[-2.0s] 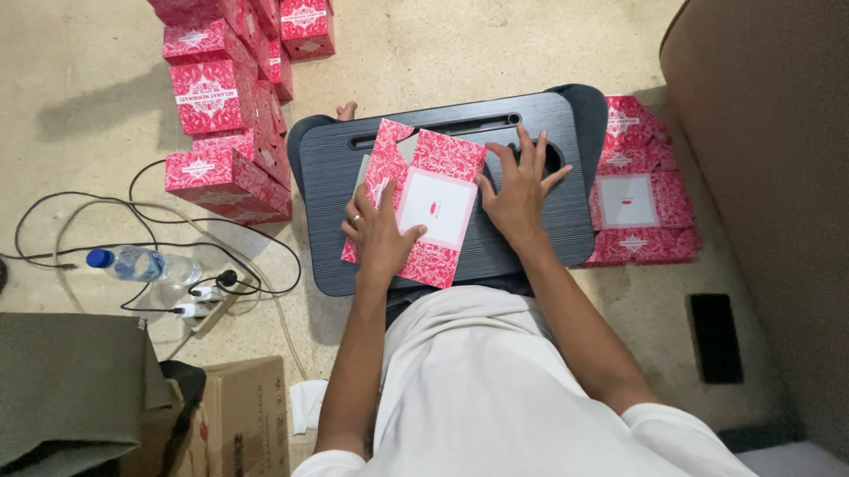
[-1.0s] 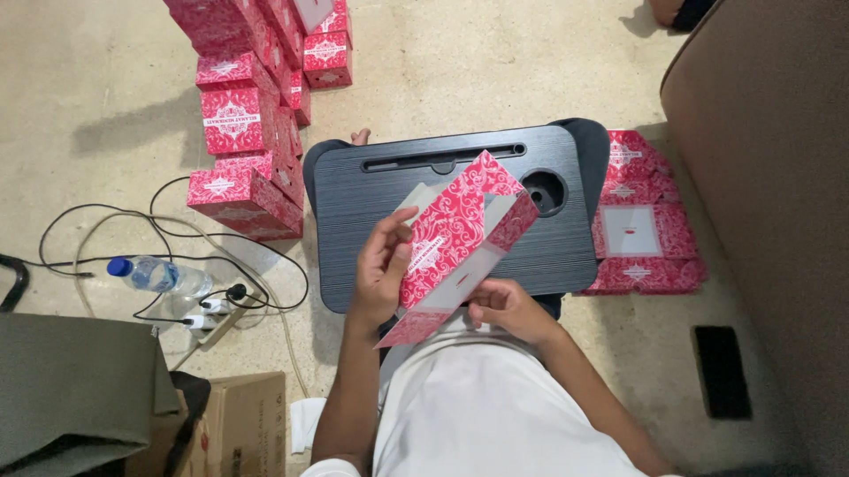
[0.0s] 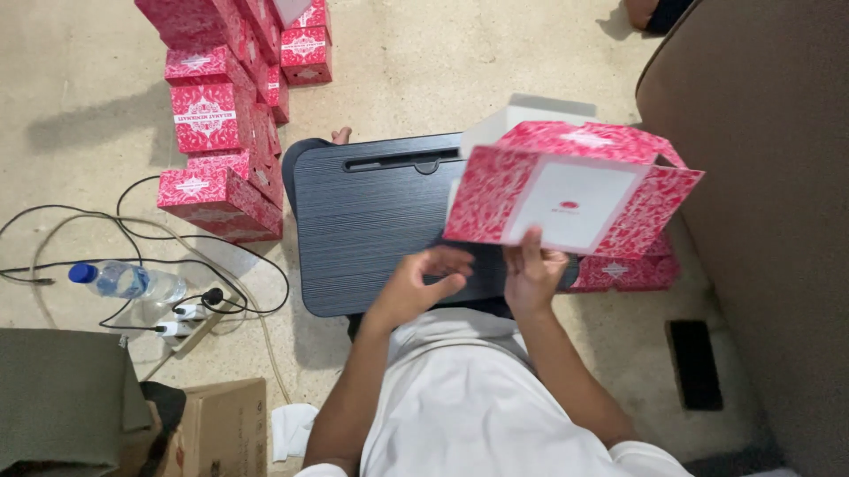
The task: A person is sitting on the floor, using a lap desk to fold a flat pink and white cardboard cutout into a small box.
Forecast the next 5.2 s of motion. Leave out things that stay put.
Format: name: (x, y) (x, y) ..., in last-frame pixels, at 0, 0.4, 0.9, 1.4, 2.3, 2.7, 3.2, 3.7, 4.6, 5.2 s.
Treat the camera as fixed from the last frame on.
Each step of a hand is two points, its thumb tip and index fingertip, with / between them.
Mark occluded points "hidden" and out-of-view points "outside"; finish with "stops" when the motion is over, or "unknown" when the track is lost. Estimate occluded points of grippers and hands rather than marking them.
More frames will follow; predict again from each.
pink and white cardboard box cutout: (568, 183) (516, 213) (506, 221) (476, 228) (460, 250) (460, 266) (443, 265) (420, 266) (403, 236) (417, 249)
left hand: (463, 276)/(465, 245) (468, 256)/(476, 286) (459, 255)/(462, 284) (416, 261)/(406, 261) (396, 295)/(382, 226) (382, 317)/(378, 299) (360, 284)/(358, 287) (326, 246)/(329, 250) (445, 248)/(392, 194) (440, 221)/(431, 176)
right hand: (534, 226)/(518, 259) (513, 251)/(480, 289) (511, 251)/(499, 272) (469, 285)/(473, 275) (470, 297)/(481, 305) (514, 289)/(518, 281) (533, 267)/(524, 239) (530, 240)/(526, 213) (438, 280)/(435, 239) (451, 242)/(444, 215)

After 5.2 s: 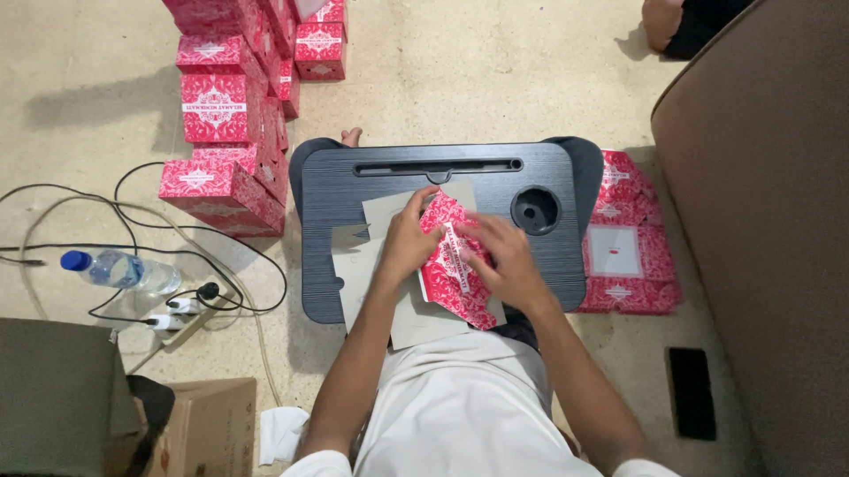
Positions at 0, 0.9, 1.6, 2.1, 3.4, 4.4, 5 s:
pink and white cardboard box cutout: (422, 262) (412, 232) (387, 215) (385, 214) (387, 213) (386, 222) (385, 222)
left hand: (448, 235)/(441, 189) (441, 200)/(451, 168) (449, 250)/(447, 210) (442, 268)/(444, 221) (444, 272)/(444, 221) (449, 273)/(405, 208) (450, 272)/(407, 206)
right hand: (458, 258)/(452, 230) (455, 260)/(469, 204) (448, 298)/(447, 264) (458, 283)/(443, 262) (466, 239)/(459, 220) (456, 285)/(447, 263) (454, 263)/(448, 240)

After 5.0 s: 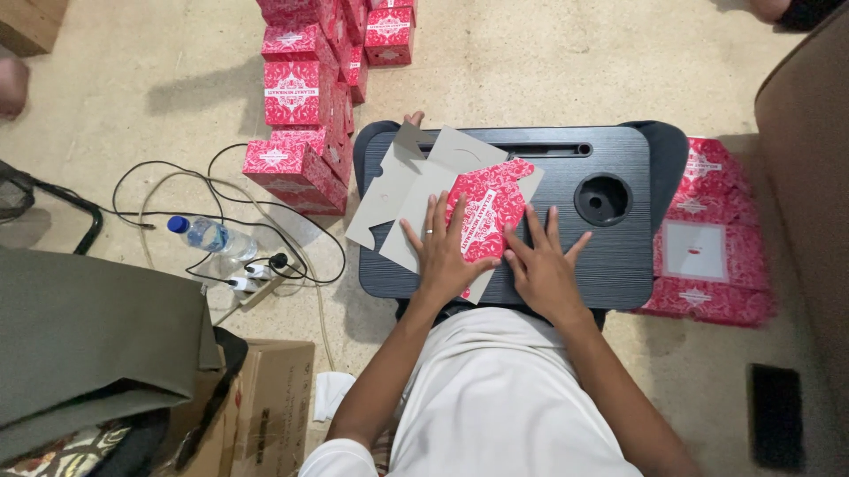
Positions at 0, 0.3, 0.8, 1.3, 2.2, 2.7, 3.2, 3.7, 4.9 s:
pink and white cardboard box cutout: (442, 208) (442, 207) (444, 193) (445, 187) (430, 186) (423, 181) (420, 178) (425, 183) (482, 168)
left hand: (503, 261)/(464, 193) (505, 257)/(457, 195) (486, 245)/(483, 206) (538, 284)/(544, 259) (510, 271)/(513, 236) (511, 272)/(514, 234) (509, 270)/(513, 241) (509, 271)/(513, 243) (508, 257)/(511, 257)
right hand: (507, 253)/(504, 230) (499, 275)/(500, 242) (500, 281)/(504, 240) (536, 253)/(544, 222) (519, 282)/(513, 268) (530, 261)/(521, 246) (538, 234)/(530, 220) (528, 265)/(519, 250) (531, 272)/(541, 253)

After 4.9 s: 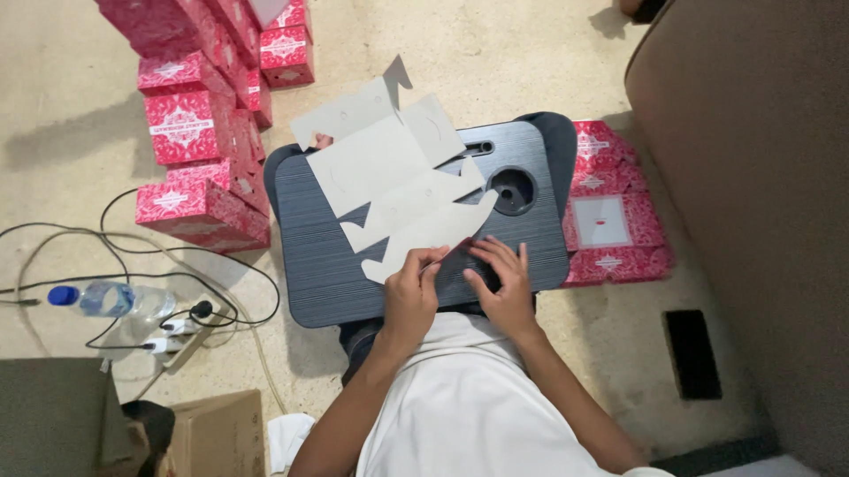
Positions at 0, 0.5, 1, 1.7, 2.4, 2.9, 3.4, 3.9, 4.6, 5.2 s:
pink and white cardboard box cutout: (395, 179) (442, 219) (493, 196) (464, 239) (465, 241) (424, 264) (435, 264) (482, 204) (470, 188) (472, 192)
left hand: (436, 262)/(439, 261) (409, 252)/(408, 240) (383, 268)/(400, 282) (465, 297)/(456, 304) (316, 265)/(320, 263) (413, 274)/(407, 243) (387, 254)/(379, 226) (354, 245)/(344, 223) (422, 267)/(445, 265) (406, 257)/(422, 257)
right hand: (463, 271)/(469, 251) (443, 299)/(444, 278) (504, 240)/(485, 262) (532, 245)/(508, 275) (539, 244)/(521, 243) (487, 279)/(446, 265) (457, 282)/(451, 266) (509, 225)/(502, 253) (466, 255)/(456, 278) (497, 245)/(485, 262)

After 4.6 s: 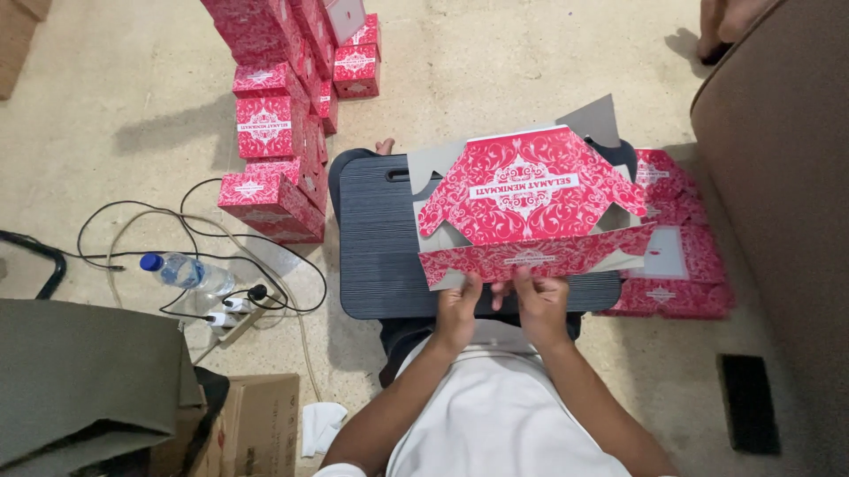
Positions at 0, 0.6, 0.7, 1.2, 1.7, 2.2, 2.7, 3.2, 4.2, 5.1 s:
pink and white cardboard box cutout: (528, 201) (528, 206) (532, 206) (528, 220) (544, 278) (541, 289) (525, 272) (442, 263) (466, 264) (519, 218)
left hand: (473, 272)/(495, 274) (459, 261)/(474, 263) (457, 263)/(458, 259) (457, 304)/(407, 209) (465, 285)/(485, 257) (475, 306)/(477, 243) (464, 297)/(446, 219) (439, 268)/(400, 214) (474, 341)/(481, 286) (496, 282)/(485, 275)
right hand: (517, 265)/(505, 287) (547, 260)/(533, 276) (558, 261)/(535, 278) (589, 249)/(552, 267) (602, 252)/(579, 272) (588, 277)/(583, 237) (578, 267)/(577, 257) (533, 287)/(501, 283) (496, 273)/(496, 274) (492, 274)/(496, 278)

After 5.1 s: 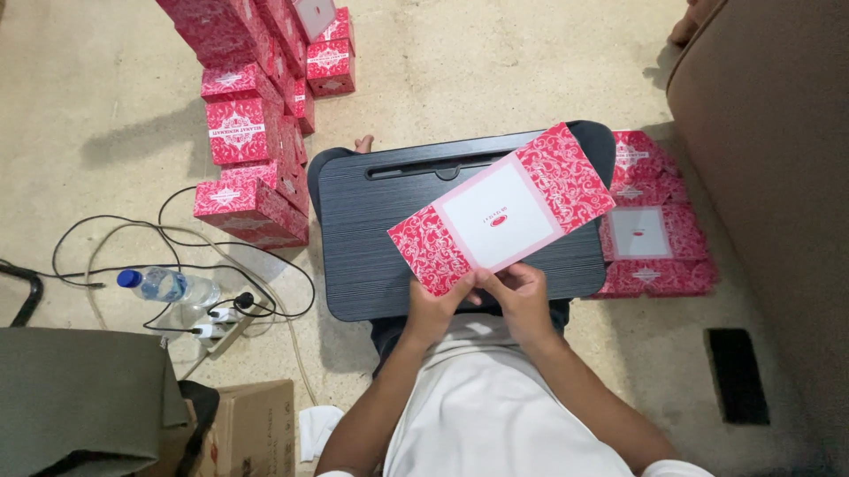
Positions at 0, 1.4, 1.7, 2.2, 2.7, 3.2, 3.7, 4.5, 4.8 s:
pink and white cardboard box cutout: (501, 212) (512, 260) (512, 252) (469, 232) (454, 215) (468, 189) (458, 183) stops
left hand: (483, 278)/(472, 272) (366, 309)/(431, 279) (445, 290)/(446, 246) (414, 285)/(417, 295) (392, 250)/(404, 262) (487, 268)/(465, 219) (488, 274)/(475, 226) (488, 284)/(470, 226) (487, 286)/(469, 226)
right hand: (478, 270)/(483, 274) (562, 251)/(566, 244) (551, 258)/(559, 252) (558, 168)/(545, 142) (532, 254)/(561, 222) (464, 318)/(460, 291) (504, 305)/(493, 271) (498, 270)/(508, 230) (497, 246)/(507, 210)

